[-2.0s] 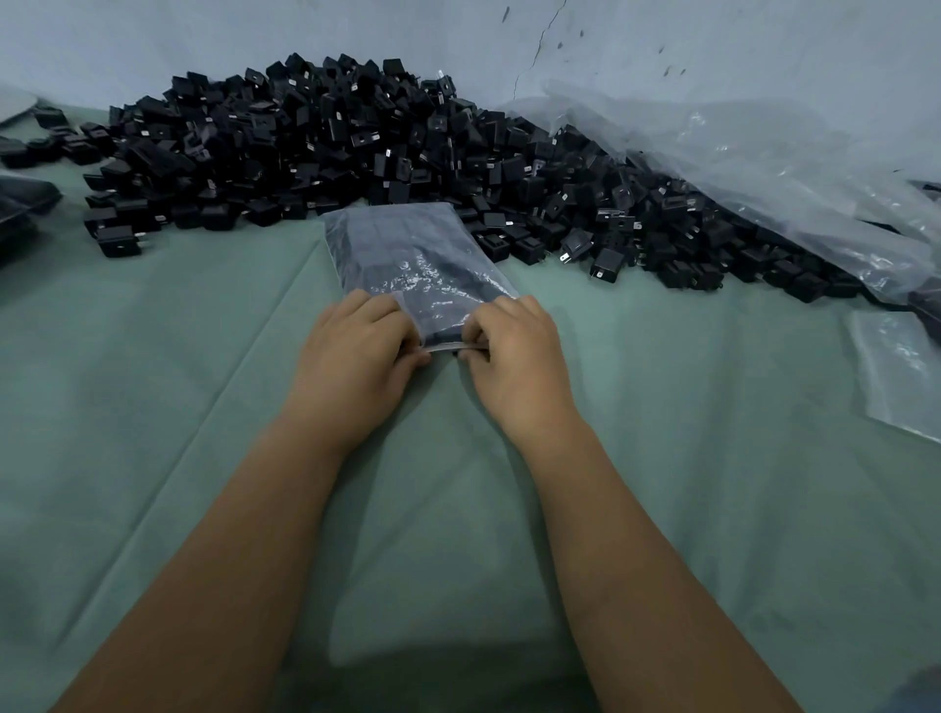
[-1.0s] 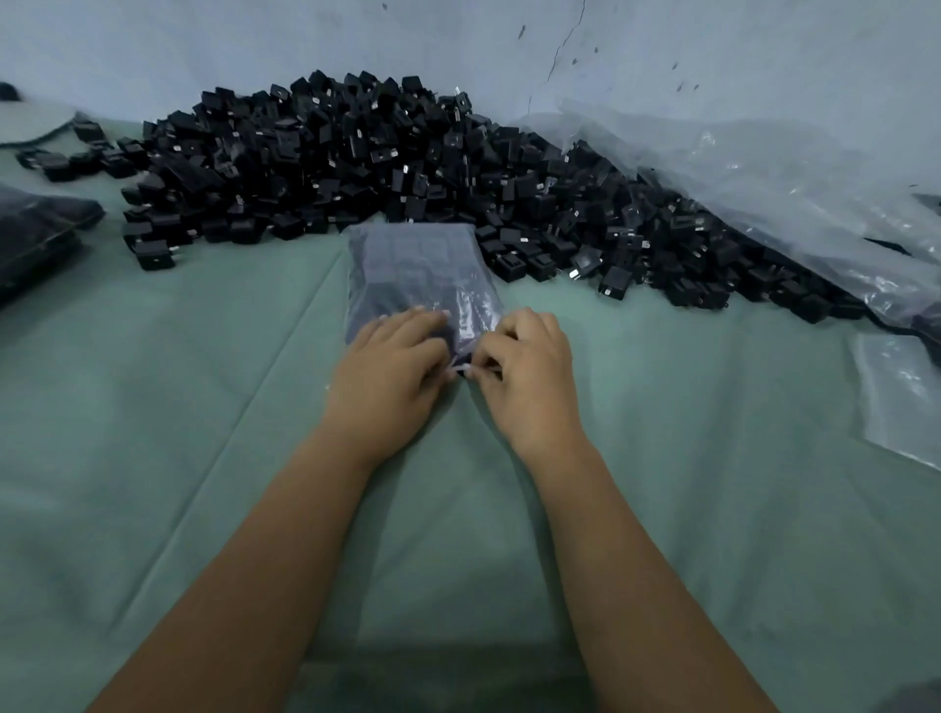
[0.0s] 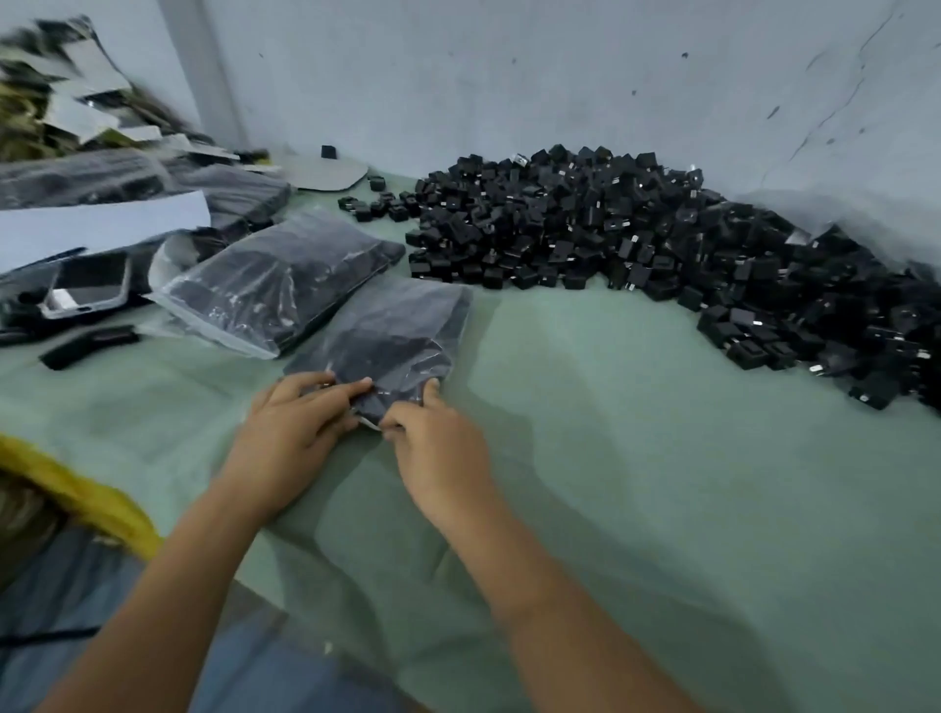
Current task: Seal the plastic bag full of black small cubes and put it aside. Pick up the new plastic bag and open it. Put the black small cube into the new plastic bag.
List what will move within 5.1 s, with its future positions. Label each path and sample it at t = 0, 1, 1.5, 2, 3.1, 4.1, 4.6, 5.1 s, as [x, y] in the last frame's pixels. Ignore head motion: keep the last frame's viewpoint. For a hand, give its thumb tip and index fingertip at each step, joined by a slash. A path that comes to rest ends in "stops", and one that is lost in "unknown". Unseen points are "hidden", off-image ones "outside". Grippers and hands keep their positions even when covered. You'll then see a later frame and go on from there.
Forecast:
plastic bag full of black cubes: [385, 345] [386, 319] hidden hidden [405, 323] stops
clear zip plastic bag: hidden hidden hidden hidden [642, 334] [650, 478] [628, 419] [611, 366]
small black cube plug: hidden hidden hidden hidden hidden hidden [749, 341] [764, 399]
left hand: [353, 415]/[367, 379] [351, 381]/[343, 355] [756, 393]/[775, 382] [769, 385]/[786, 391] [627, 440]/[643, 400] [641, 379]/[636, 346] [628, 322]/[619, 326] [675, 419]/[660, 378]
right hand: [392, 424]/[382, 420] [742, 407]/[726, 395] outside outside [773, 403]/[764, 379] [650, 367]/[665, 340] [720, 363]/[734, 333] [747, 392]/[754, 384]

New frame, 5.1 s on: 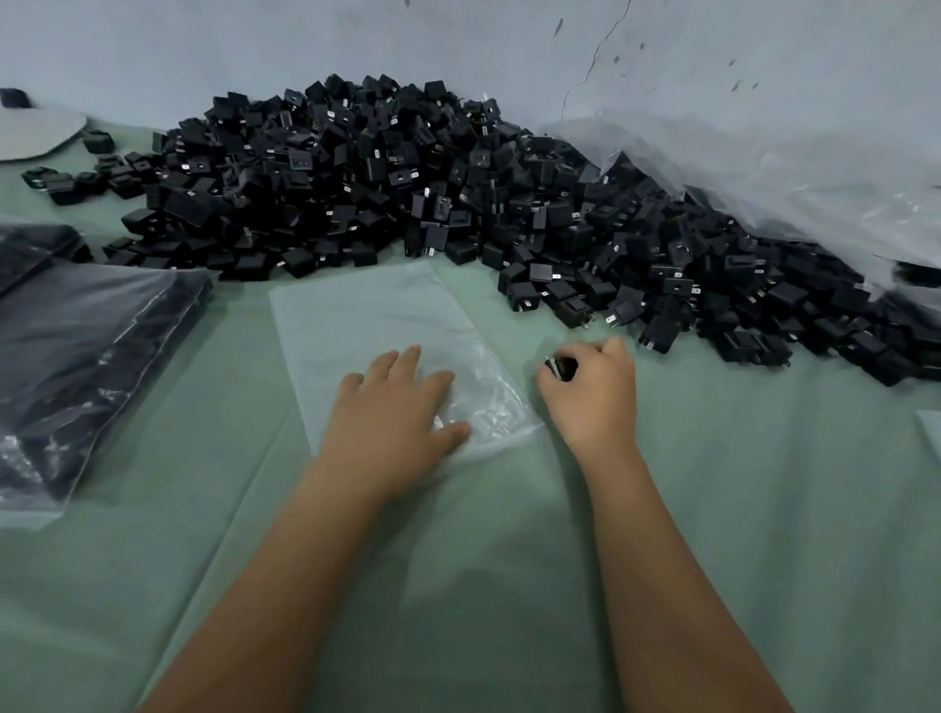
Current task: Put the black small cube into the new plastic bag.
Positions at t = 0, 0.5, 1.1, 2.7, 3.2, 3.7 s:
clear zip plastic bag: [394, 368] [398, 347] [396, 340] [430, 339] [490, 382] [457, 396]
small black cube plug: [563, 368] [492, 380] [480, 413] hidden hidden [285, 324]
left hand: [467, 420]/[454, 368] [481, 415]/[479, 386] [425, 369]/[439, 364] [467, 390]/[490, 357] [580, 461]/[595, 417] [417, 352]/[424, 336]
right hand: [546, 364]/[553, 352] [476, 389]/[489, 359] [463, 414]/[472, 394] [458, 436]/[429, 410] unknown

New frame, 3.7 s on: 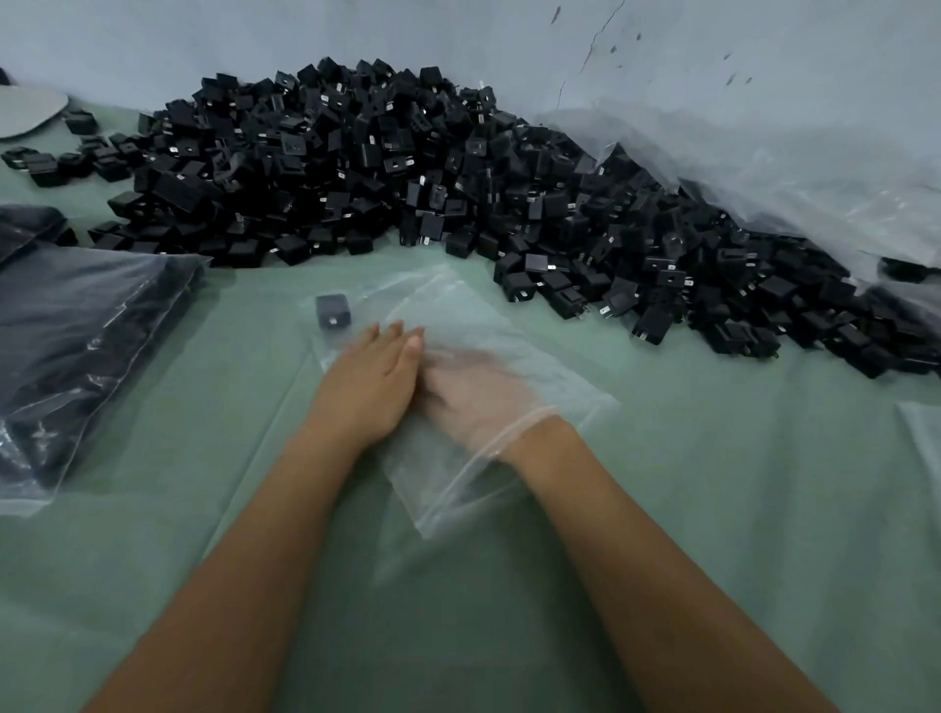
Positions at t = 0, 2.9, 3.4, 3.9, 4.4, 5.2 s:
clear zip plastic bag: [453, 385] [403, 338] stops
small black cube plug: hidden hidden [644, 316] [612, 337] [621, 342] [557, 350]
left hand: [414, 341]/[420, 326] [484, 366]/[491, 362] [477, 375]/[481, 382] [477, 376]/[484, 381] [476, 376]/[483, 384] [479, 377]/[488, 376]
right hand: [430, 387]/[411, 353] [498, 380]/[483, 376] [631, 345]/[650, 305] [641, 354]/[632, 307] [641, 331]/[635, 337] [555, 365]/[545, 342]

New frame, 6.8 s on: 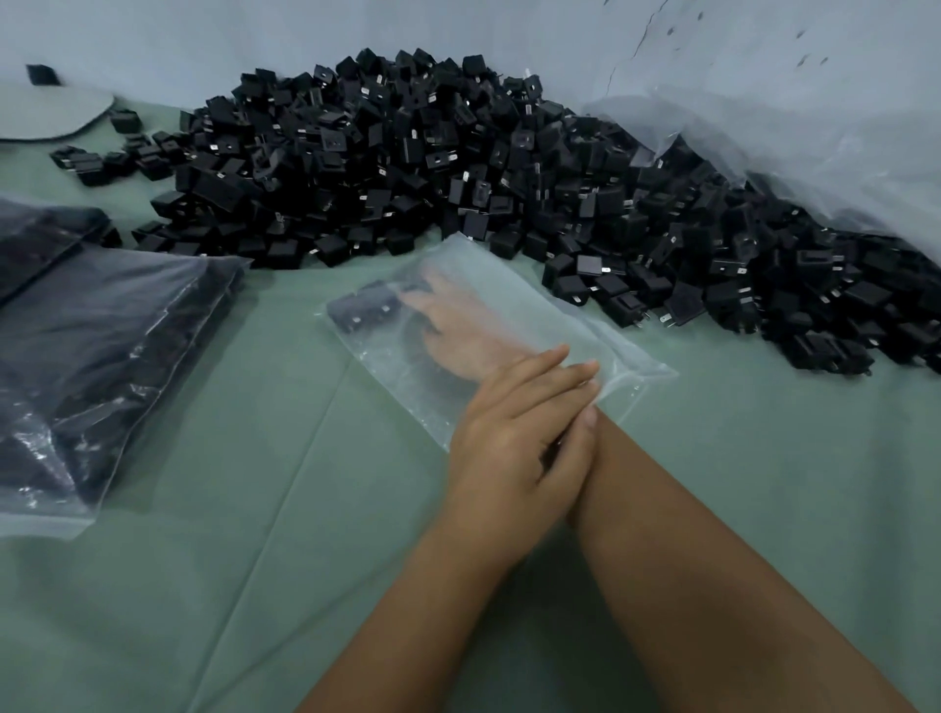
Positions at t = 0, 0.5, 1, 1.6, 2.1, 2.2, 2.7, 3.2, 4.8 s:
clear zip plastic bag: [485, 338] [477, 338] [462, 336] [459, 344] [458, 346] [460, 347] [456, 347] [459, 343] [472, 337]
small black cube plug: hidden hidden hidden hidden [642, 308] [658, 315] [561, 402] [544, 412] hidden
left hand: [579, 402]/[591, 376] [580, 405]/[590, 379] [546, 375]/[554, 346] [532, 386]/[542, 393] [527, 387]/[541, 397] [526, 388]/[540, 399] [516, 388]/[530, 400] [503, 367]/[518, 354] [556, 390]/[561, 362]

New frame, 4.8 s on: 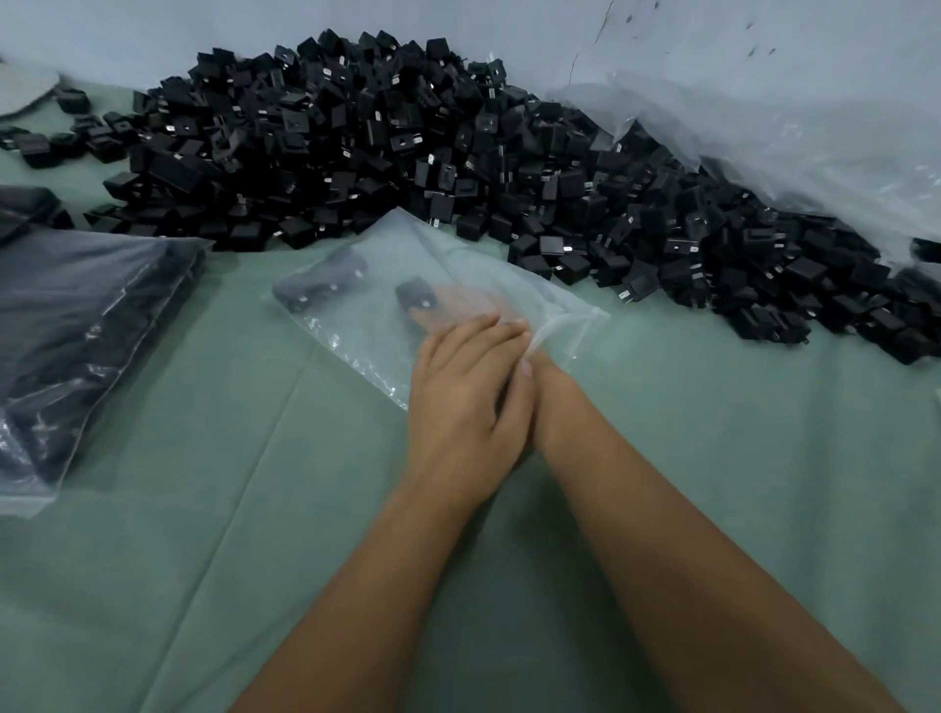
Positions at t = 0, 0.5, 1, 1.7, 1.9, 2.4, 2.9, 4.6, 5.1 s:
clear zip plastic bag: [434, 309] [435, 301] [429, 307] [432, 310] [434, 313] [432, 315] [430, 308] [452, 307] [452, 306]
small black cube plug: hidden hidden hidden [647, 277] [644, 279] [644, 293] [517, 349] hidden hidden
left hand: [515, 357]/[521, 332] [525, 353]/[534, 331] [520, 358]/[509, 309] [508, 369]/[497, 316] [506, 372]/[497, 322] [507, 370]/[503, 325] [474, 336]/[494, 319] [540, 359]/[553, 329] [543, 363]/[560, 334]

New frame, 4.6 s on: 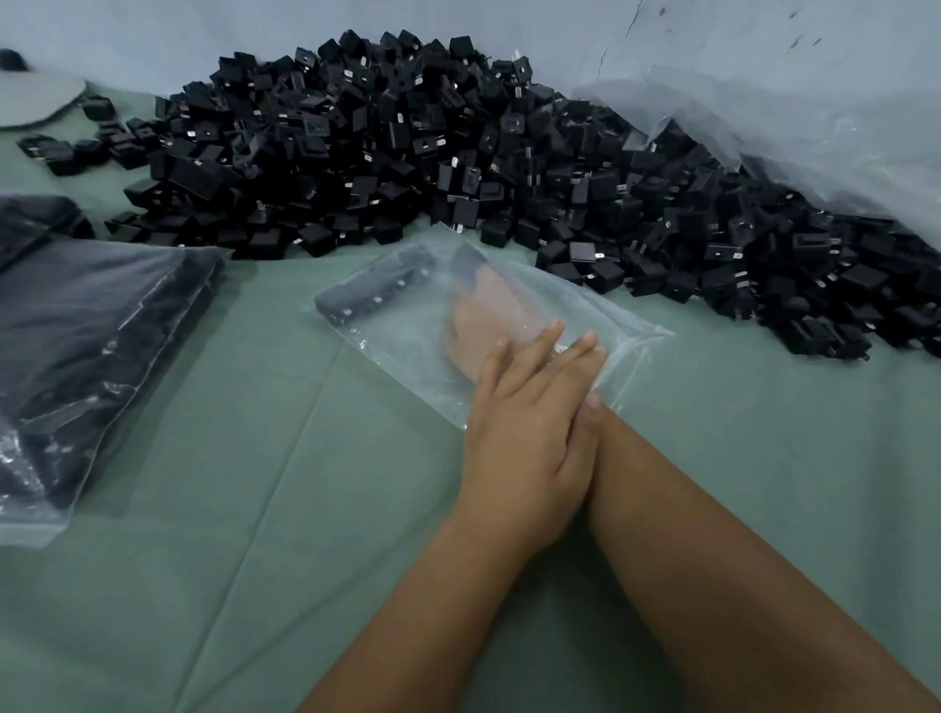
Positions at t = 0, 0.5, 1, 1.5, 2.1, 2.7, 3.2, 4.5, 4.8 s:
small black cube plug: hidden hidden hidden [689, 268] [666, 305] [575, 394] [546, 428] hidden hidden
left hand: [580, 382]/[592, 347] [584, 387]/[600, 353] [586, 405]/[560, 312] [582, 414]/[563, 343] [566, 413]/[562, 363] [513, 394]/[522, 374] [492, 372]/[506, 364] [565, 405]/[557, 410] [560, 404]/[558, 409]

